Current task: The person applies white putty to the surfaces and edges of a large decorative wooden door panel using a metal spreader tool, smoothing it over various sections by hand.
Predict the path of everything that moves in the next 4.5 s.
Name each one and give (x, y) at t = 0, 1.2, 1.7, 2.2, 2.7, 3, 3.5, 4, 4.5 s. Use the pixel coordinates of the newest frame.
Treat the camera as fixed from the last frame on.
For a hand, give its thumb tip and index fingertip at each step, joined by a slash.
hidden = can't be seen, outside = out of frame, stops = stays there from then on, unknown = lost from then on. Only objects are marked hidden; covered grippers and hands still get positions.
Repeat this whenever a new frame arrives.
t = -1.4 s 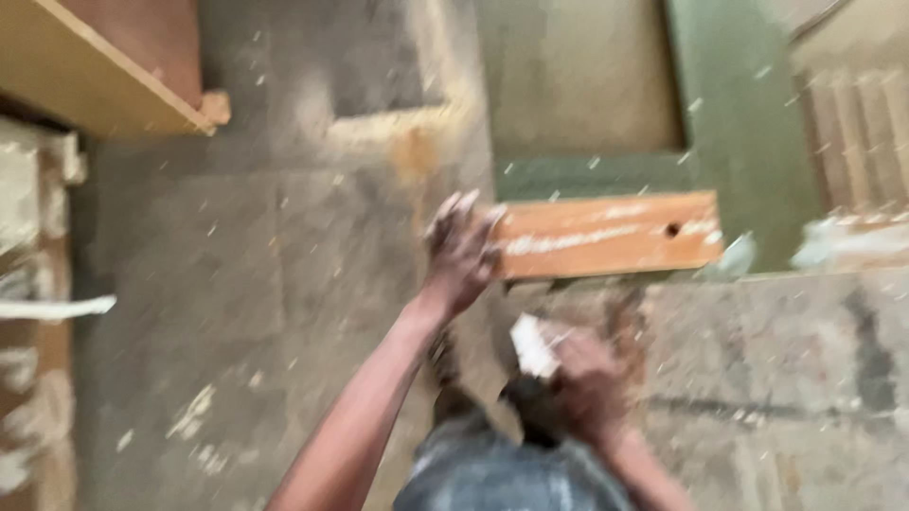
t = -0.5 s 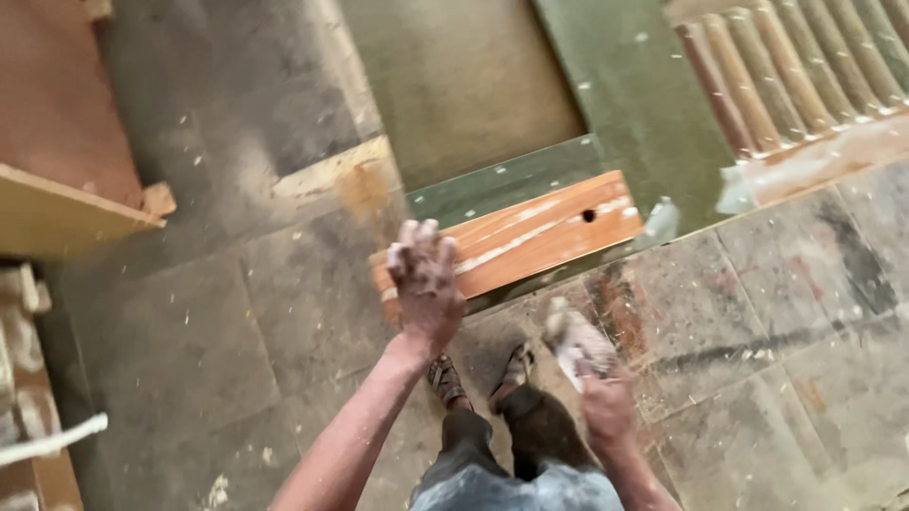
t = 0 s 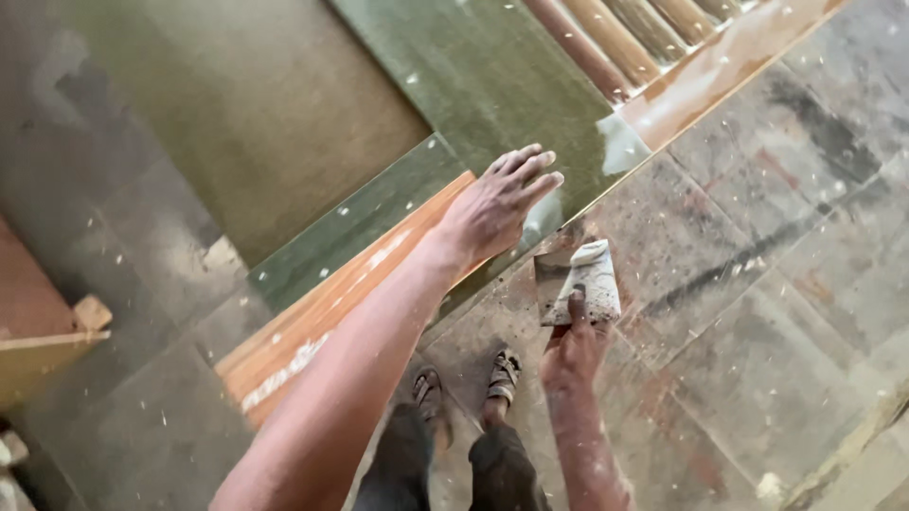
metal putty spreader: (577, 284) (481, 315) (557, 275) (561, 271) (550, 269) (531, 282) (532, 285) (472, 340) (554, 270)
left hand: (519, 212)/(555, 176) (553, 135)/(592, 117) (562, 141)/(583, 129) stops
right hand: (574, 297)/(592, 290) (485, 320)/(486, 308) (552, 281)/(559, 262) (553, 278)/(562, 262) (544, 266)/(558, 250) (524, 285)/(531, 269) (522, 293)/(532, 283) (472, 343)/(472, 345) (553, 273)/(563, 254)

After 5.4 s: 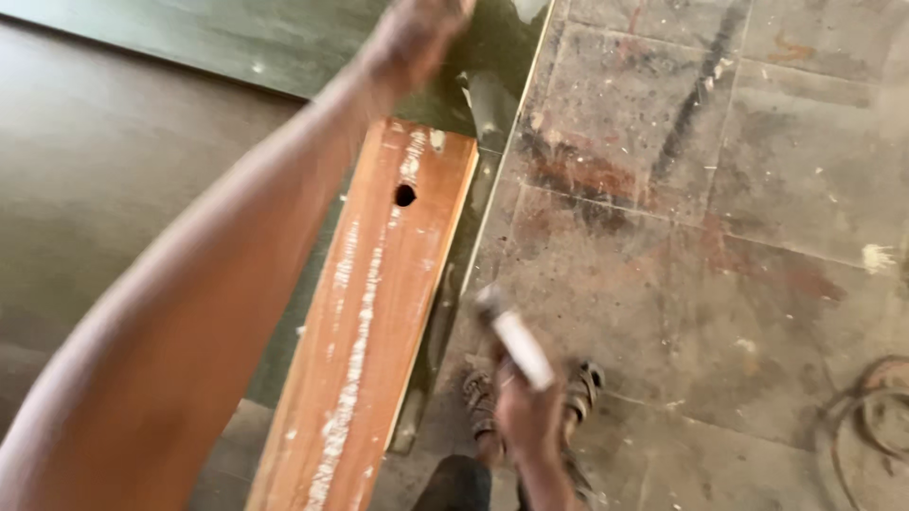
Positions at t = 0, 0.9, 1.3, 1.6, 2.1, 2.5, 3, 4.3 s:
metal putty spreader: (513, 338) (524, 236) (456, 460) (515, 380) (421, 492) (526, 228) (453, 484) (475, 438)
left hand: (480, 9)/outside (440, 187)/(438, 143) (443, 179)/(440, 145) unknown
right hand: (503, 345)/(503, 333) (521, 254)/(513, 239) (455, 451)/(440, 442) (497, 398)/(511, 375) (447, 486)/(445, 465) (532, 252)/(521, 240) (448, 502)/(438, 465) (469, 451)/(463, 445)

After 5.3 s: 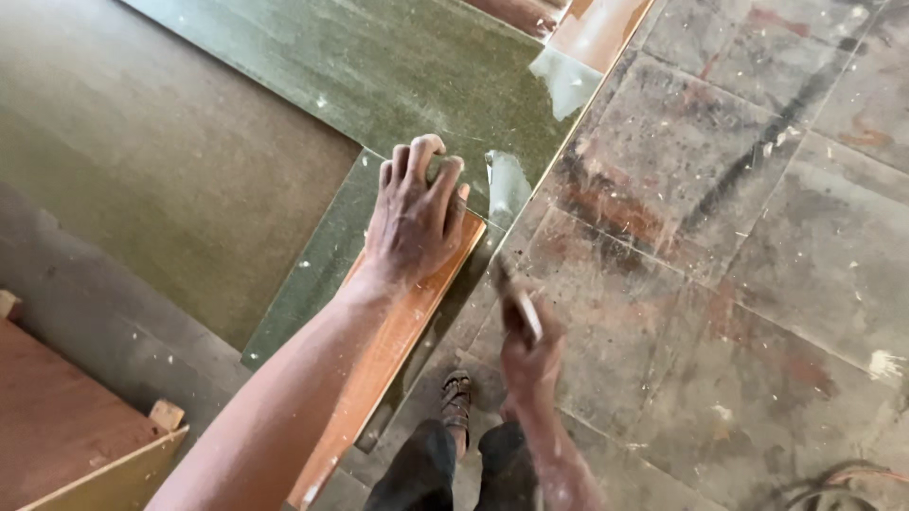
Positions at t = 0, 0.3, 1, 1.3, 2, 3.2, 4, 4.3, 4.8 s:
metal putty spreader: (517, 299) (518, 293) (522, 255) (492, 316) (523, 283) (579, 287) (676, 363) (691, 343) (674, 362)
left hand: (463, 189)/(457, 167) (457, 188)/(451, 165) (451, 185)/(444, 158) (451, 187)/(446, 162) (448, 188)/(441, 168) (461, 197)/(458, 171) (544, 339)/(660, 348) (555, 271)/(635, 295) (503, 175)/(529, 216)
right hand: (516, 303)/(530, 284) (515, 297)/(519, 279) (519, 260)/(517, 241) (509, 322)/(494, 286) (536, 295)/(523, 280) (592, 292)/(597, 269) (702, 376)/(689, 340) (716, 357)/(702, 331) (700, 377)/(697, 355)

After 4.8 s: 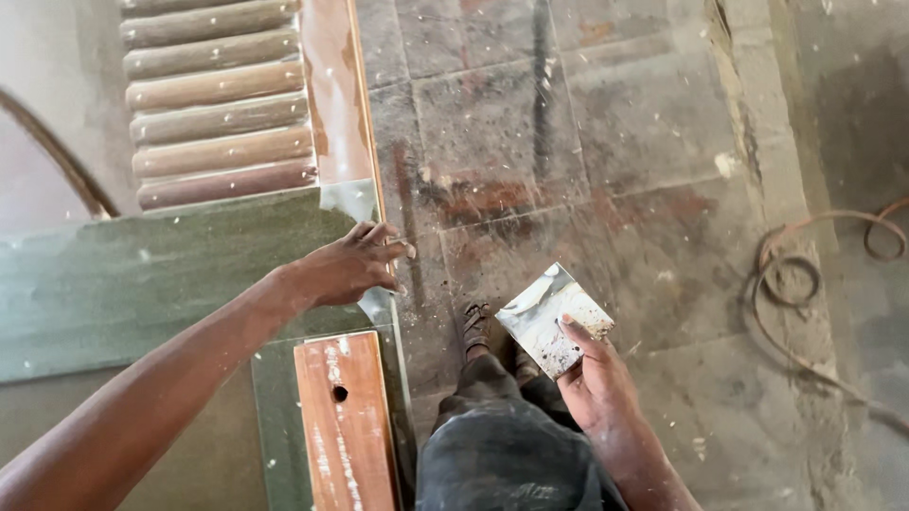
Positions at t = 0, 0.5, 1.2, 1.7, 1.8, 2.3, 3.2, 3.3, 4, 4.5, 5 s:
metal putty spreader: (554, 321) (529, 318) (530, 328) (531, 331) (531, 328) (537, 321) (519, 321) (517, 322) (547, 326) (559, 328) (561, 326)
left hand: (363, 284)/(402, 295) (374, 271)/(396, 288) (398, 276)/(393, 276) (389, 283)/(392, 289) (385, 277)/(386, 281) (304, 278)/(351, 279) (314, 337)/(362, 309) (312, 328)/(366, 310) (371, 274)/(394, 289) (380, 269)/(408, 286) (373, 293)/(377, 286)
right hand: (570, 321)/(565, 303) (544, 320)/(537, 303) (546, 331)/(541, 314) (547, 331)/(541, 316) (548, 329)/(542, 313) (552, 323)/(548, 304) (532, 322)/(529, 304) (531, 323)/(528, 305) (561, 328)/(556, 311) (573, 331)/(568, 314) (575, 327)/(569, 312)

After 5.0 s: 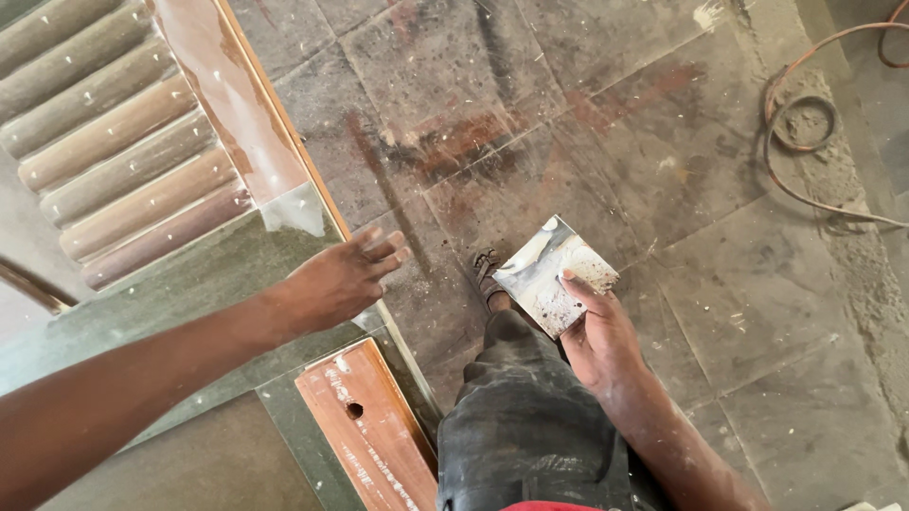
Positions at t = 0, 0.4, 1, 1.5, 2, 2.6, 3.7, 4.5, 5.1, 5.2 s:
metal putty spreader: (555, 277) (544, 272) (546, 276) (544, 277) (548, 275) (537, 279) (494, 222) (397, 225) (418, 224) (387, 199)
left hand: (353, 301)/(355, 292) (351, 278)/(377, 276) (345, 283)/(354, 275) (356, 313)/(358, 295) (362, 297)/(362, 295) (346, 317)/(343, 299) (366, 315)/(387, 272) (276, 191)/(257, 157) stops
right hand: (570, 275)/(562, 258) (560, 270)/(550, 251) (560, 275)/(549, 257) (559, 276)/(549, 258) (563, 274)/(552, 256) (552, 277)/(541, 260) (512, 218)/(488, 205) (400, 236)/(402, 232) (420, 223)/(403, 212) (398, 208)/(377, 192)

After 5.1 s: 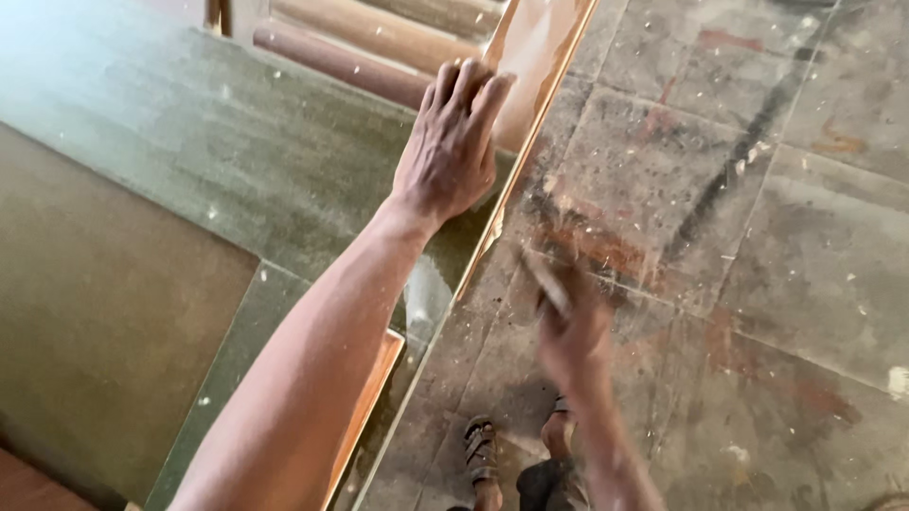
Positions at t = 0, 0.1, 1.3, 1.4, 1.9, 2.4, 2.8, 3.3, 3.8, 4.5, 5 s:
metal putty spreader: (544, 282) (550, 235) (555, 292) (582, 232) (567, 144) (593, 173) (572, 189) (549, 208) (570, 176) (641, 30) (617, 17)
left hand: (475, 120)/(506, 78) (479, 122)/(509, 77) (478, 119)/(510, 72) (475, 118)/(515, 68) outside outside outside outside outside outside outside
right hand: (548, 284)/(544, 258) (550, 253)/(550, 221) (545, 292)/(541, 286) (580, 246)/(579, 234) (568, 141)/(577, 135) (582, 187)/(576, 179) (579, 173)/(578, 162) (549, 210)/(546, 213) (567, 170)/(556, 151) (636, 48)/(626, 55) (633, 31)/(597, 41)

